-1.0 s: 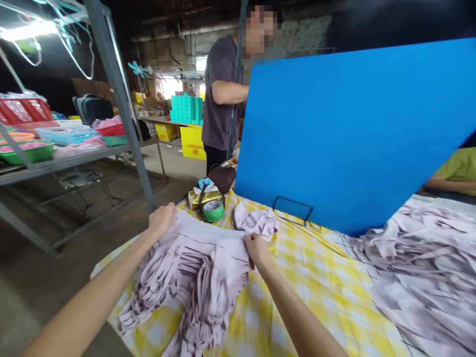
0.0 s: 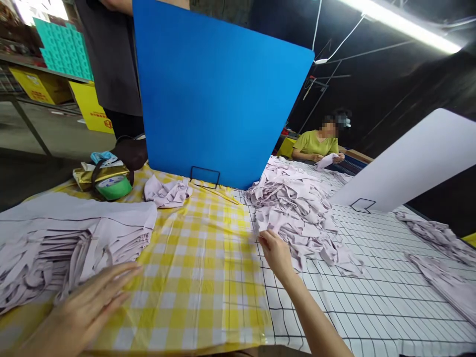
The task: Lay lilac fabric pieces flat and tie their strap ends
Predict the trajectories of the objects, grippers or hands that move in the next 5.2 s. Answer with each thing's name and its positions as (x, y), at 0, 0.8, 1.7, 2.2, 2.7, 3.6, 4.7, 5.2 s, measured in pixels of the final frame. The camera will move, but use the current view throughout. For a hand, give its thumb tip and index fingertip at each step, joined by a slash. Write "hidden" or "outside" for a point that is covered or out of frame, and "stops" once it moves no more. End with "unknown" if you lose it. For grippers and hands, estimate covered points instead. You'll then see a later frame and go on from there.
lilac fabric piece with straps: (277, 226) (206, 285) (228, 249) (213, 287) (213, 287) (214, 284) (199, 296) (256, 329)
right hand: (261, 238)/(257, 242) (231, 244)/(229, 240) (269, 237)/(260, 224) (259, 281)/(256, 271) (248, 257)/(247, 262) (257, 253)/(260, 258) (267, 269)/(268, 271) unknown

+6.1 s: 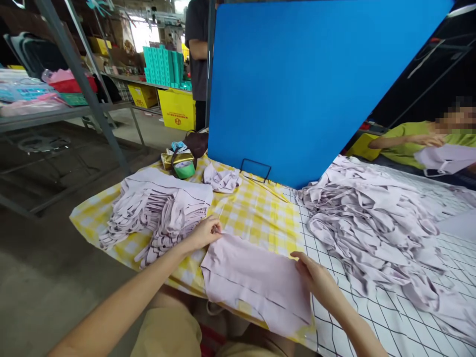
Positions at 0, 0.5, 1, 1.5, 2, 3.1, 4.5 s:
lilac fabric piece with straps: (257, 280) (252, 257) (255, 257) (248, 255) (250, 258) (254, 256) (248, 251)
left hand: (219, 235)/(220, 233) (224, 246)/(234, 235) (241, 267)/(249, 251) (278, 301)/(285, 280) unknown
right hand: (297, 263)/(289, 260) (277, 263)/(274, 247) (280, 352)/(276, 352) outside outside (297, 314)/(300, 342) (285, 279)/(280, 286)

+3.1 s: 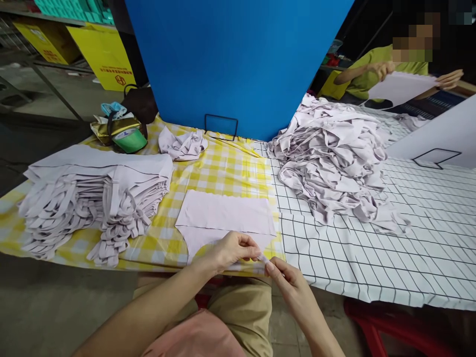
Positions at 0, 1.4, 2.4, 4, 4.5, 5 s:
lilac fabric piece with straps: (225, 220) (221, 215) (224, 217) (229, 221) (224, 222) (215, 226)
left hand: (266, 253)/(259, 255) (243, 229)/(241, 231) (244, 224)/(244, 227) (197, 225)/(211, 214) (196, 234)/(208, 219) (195, 236)/(207, 219)
right hand: (267, 262)/(271, 282) (259, 231)/(254, 239) (258, 224)/(256, 230) (216, 291)/(218, 281) (194, 338)/(188, 350) (198, 331)/(183, 316)

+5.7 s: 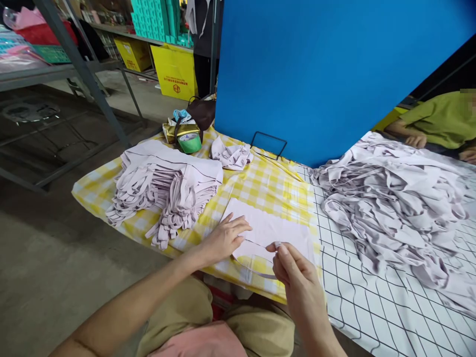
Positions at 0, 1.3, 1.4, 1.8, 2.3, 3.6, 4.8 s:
left hand: (243, 237)/(253, 232) (241, 240)/(246, 237) (243, 239)/(248, 237) (250, 231)/(248, 233) (250, 231)/(248, 232) (250, 230)/(247, 233) (242, 239)/(247, 237)
right hand: (280, 244)/(268, 250) (253, 241)/(251, 246) (254, 238)/(252, 244) (259, 235)/(254, 241) (265, 236)/(256, 239) (257, 232)/(250, 235) (231, 295)/(223, 290)

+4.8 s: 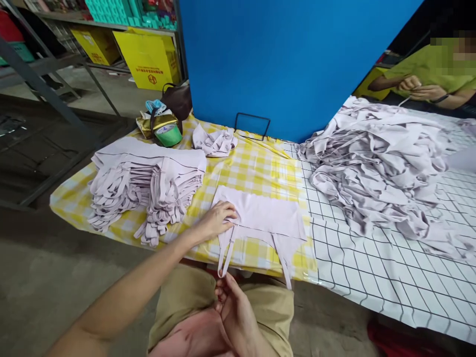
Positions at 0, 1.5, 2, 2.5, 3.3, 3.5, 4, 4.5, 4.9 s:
lilac fabric piece with straps: (259, 218) (269, 200) (142, 158) (163, 161) (150, 159) stops
lilac fabric piece with straps: hidden hidden hidden hidden hidden hidden (338, 177) (437, 141) (386, 169)
left hand: (233, 224)/(238, 221) (204, 182)/(205, 185) (64, 108)/(80, 119) unknown

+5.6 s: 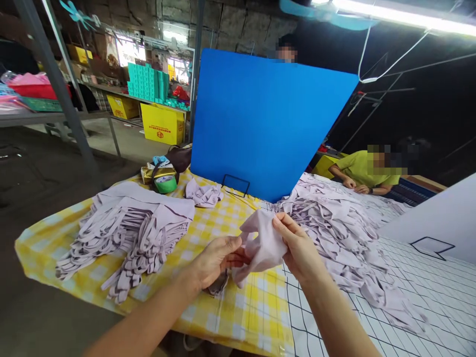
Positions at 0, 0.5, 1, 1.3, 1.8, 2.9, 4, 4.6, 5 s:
lilac fabric piece with straps: (260, 244) (244, 256) (254, 242) (263, 257) (206, 272) (211, 304) (243, 258) (232, 271) (229, 265)
left hand: (245, 239)/(247, 246) (241, 231)/(239, 237) (257, 247)/(263, 241) (233, 254)/(230, 246) (200, 221)/(223, 219) (221, 260)/(218, 265) (199, 229)/(191, 234) (205, 245)/(206, 242) (195, 275)/(200, 258)
right hand: (274, 217)/(275, 224) (272, 227)/(274, 233) (268, 245)/(266, 244) (305, 248)/(299, 240) (236, 315)/(230, 311) (233, 288)/(240, 303) (283, 272)/(289, 283) (273, 261)/(273, 264) (263, 296)/(259, 286)

